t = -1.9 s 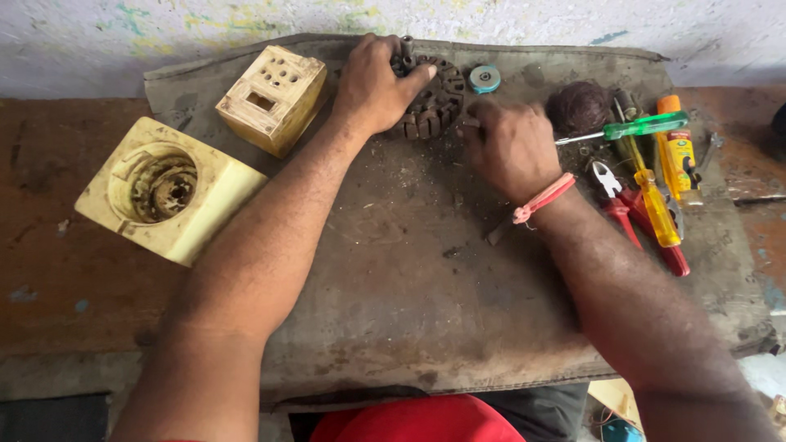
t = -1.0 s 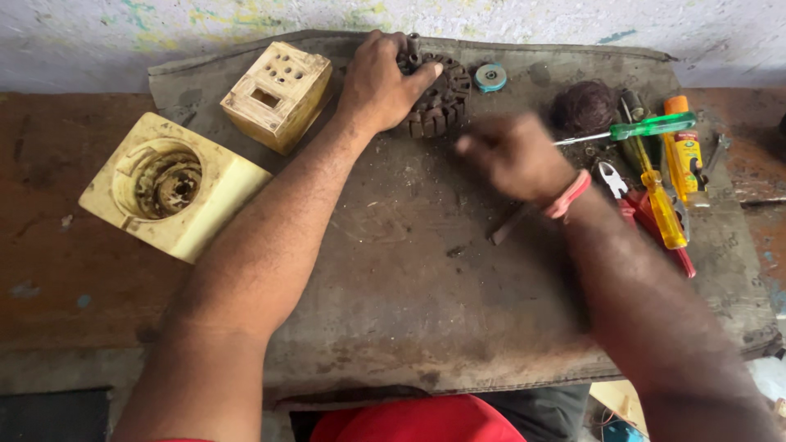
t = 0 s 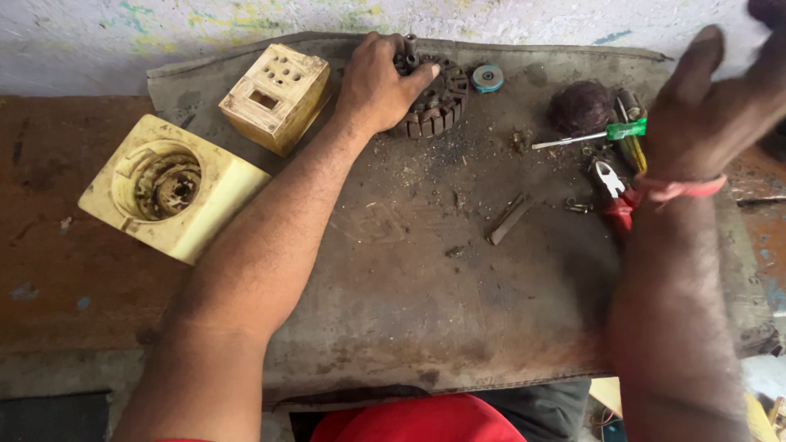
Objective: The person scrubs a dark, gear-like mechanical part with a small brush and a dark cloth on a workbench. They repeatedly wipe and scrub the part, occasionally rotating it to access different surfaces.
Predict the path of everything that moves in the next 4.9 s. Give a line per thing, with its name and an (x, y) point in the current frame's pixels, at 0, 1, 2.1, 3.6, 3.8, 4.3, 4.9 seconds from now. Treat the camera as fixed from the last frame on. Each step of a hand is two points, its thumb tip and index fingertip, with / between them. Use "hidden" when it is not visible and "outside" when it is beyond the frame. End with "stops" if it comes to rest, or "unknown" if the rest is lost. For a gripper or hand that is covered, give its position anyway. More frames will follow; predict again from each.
left hand: (433, 71)/(406, 71) (433, 67)/(400, 48) (433, 69)/(405, 60) (433, 73)/(398, 42) (432, 72)/(397, 41) (430, 73)/(400, 52) (428, 71)/(401, 63)
right hand: (715, 40)/(740, 19) (478, 120)/(485, 81) (513, 88)/(509, 95) (469, 139)/(484, 120) (467, 119)/(484, 115) (483, 156)/(497, 153) (693, 62)/(725, 33)

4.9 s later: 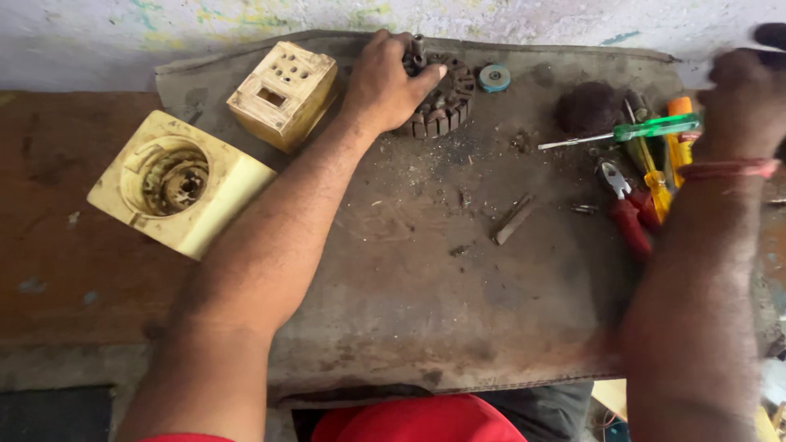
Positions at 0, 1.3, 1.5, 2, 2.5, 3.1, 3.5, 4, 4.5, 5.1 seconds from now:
left hand: (438, 71)/(411, 62) (445, 72)/(415, 51) (445, 72)/(412, 46) (447, 71)/(411, 42) (443, 72)/(408, 43) (444, 73)/(413, 50) (440, 76)/(415, 59) (445, 76)/(412, 44) stops
right hand: (707, 64)/(740, 35) (480, 125)/(488, 111) (501, 100)/(507, 103) (529, 108)/(537, 113) (536, 102)/(530, 122) (528, 90)/(517, 111) (591, 43)/(576, 64) (529, 107)/(542, 77) (477, 118)/(482, 109) (478, 109)/(484, 107)

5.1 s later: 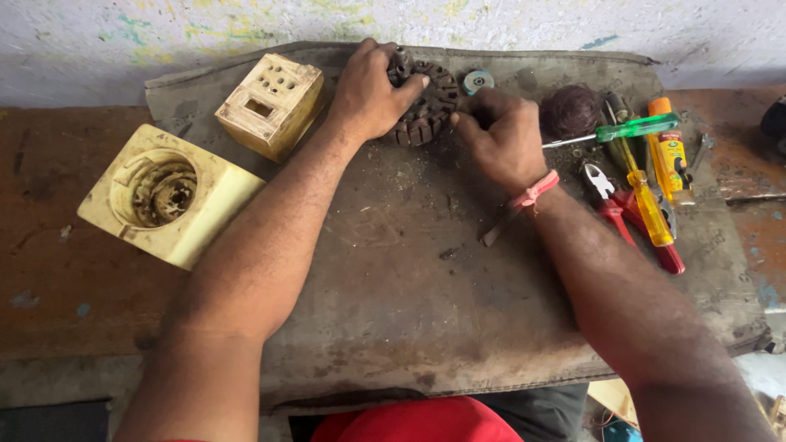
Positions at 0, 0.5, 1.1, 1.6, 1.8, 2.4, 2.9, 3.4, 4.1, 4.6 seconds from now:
left hand: (424, 81)/(389, 51) (426, 82)/(392, 52) (422, 81)/(398, 68) (421, 80)/(389, 53) (424, 81)/(391, 54) (425, 82)/(392, 52) (424, 82)/(391, 55) (428, 83)/(392, 50) (422, 81)/(394, 58) (422, 85)/(395, 69)
right hand: (457, 114)/(464, 112) (455, 165)/(456, 164) (511, 113)/(517, 119) (554, 87)/(556, 77) (459, 126)/(479, 94) (470, 125)/(476, 125) (456, 159)/(460, 160) (493, 103)/(492, 107) (571, 41)/(564, 52) (483, 184)/(481, 192)

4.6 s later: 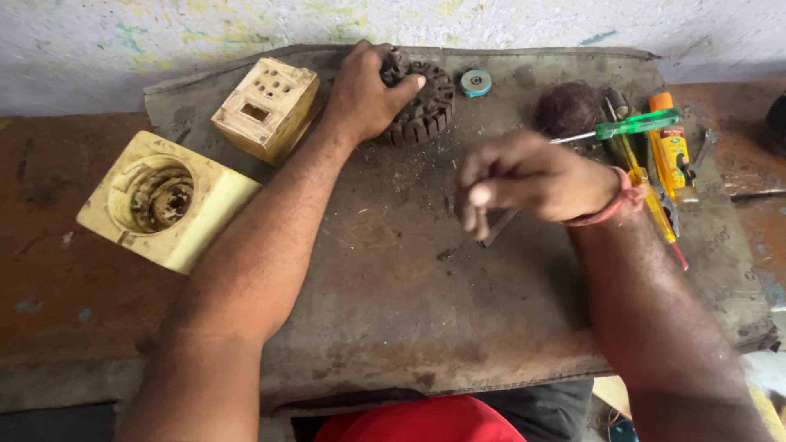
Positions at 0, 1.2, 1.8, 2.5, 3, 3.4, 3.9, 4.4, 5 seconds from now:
dark brown ball of wire: (569, 110) (585, 94) (547, 37) (531, 46) (589, 80) (546, 69) (514, 21) (525, 0) outside
left hand: (419, 82)/(393, 65) (498, 118)/(476, 17) (569, 70)/(528, 20) (533, 90)/(530, 23) (531, 103)/(554, 51) (538, 103)/(551, 46) (529, 54)/outside (529, 38)/outside (525, 23)/outside
right hand: (480, 183)/(479, 190) (576, 94)/(573, 60) (630, 92)/(612, 22) (518, 136)/(539, 149) (575, 87)/(555, 118) (565, 103)/(569, 123) (535, 115)/(534, 117) (523, 109)/(516, 107) (537, 110)/(534, 118)

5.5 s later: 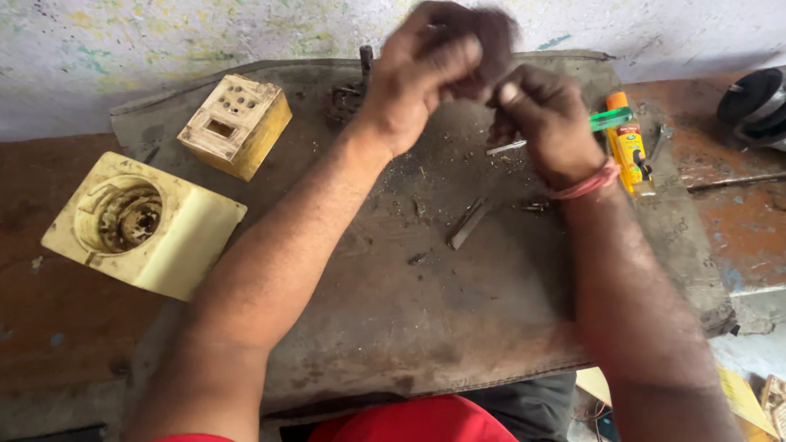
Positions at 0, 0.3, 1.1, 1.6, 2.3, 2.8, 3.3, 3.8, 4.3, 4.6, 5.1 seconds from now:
dark slotted motor stator with shaft: (359, 108) (359, 108) (359, 108) (359, 108) (359, 108) (359, 108) (359, 108) (359, 108) (359, 133) (365, 133) (351, 136)
dark brown ball of wire: (481, 49) (475, 78) (494, 65) (503, 107) (498, 130) (459, 163) (504, 116) (516, 124) stops
left hand: (477, 75)/(477, 34) (488, 100)/(473, 55) (504, 87)/(474, 41) (514, 136)/(511, 65) (536, 175)/(515, 108) (456, 99)/(468, 89) (406, 2)/outside (384, 76)/(349, 38) (383, 79)/(360, 63) (383, 80)/(361, 65) (374, 85)/(359, 75)
right hand: (505, 90)/(499, 103) (502, 98)/(509, 107) (540, 95)/(511, 38) (536, 67)/(512, 89) (563, 78)/(478, 89) (425, 217)/(474, 86) (484, 126)/(497, 106) (504, 144)/(507, 69) (422, 151)/(423, 130) (459, 121)/(460, 111) (449, 129)/(458, 137)

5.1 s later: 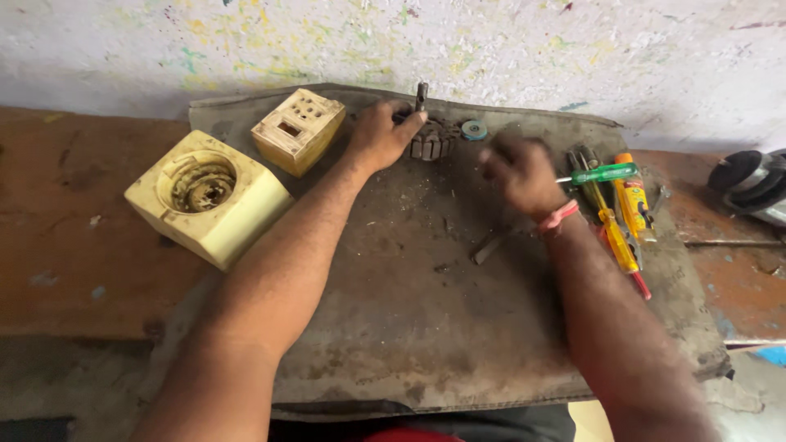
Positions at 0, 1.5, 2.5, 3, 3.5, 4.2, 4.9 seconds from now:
right hand: (484, 156)/(489, 163) (484, 160)/(488, 160) (590, 109)/(598, 99) (466, 155)/(472, 152) (463, 169)/(467, 172) (593, 107)/(590, 116) (460, 159)/(472, 131)

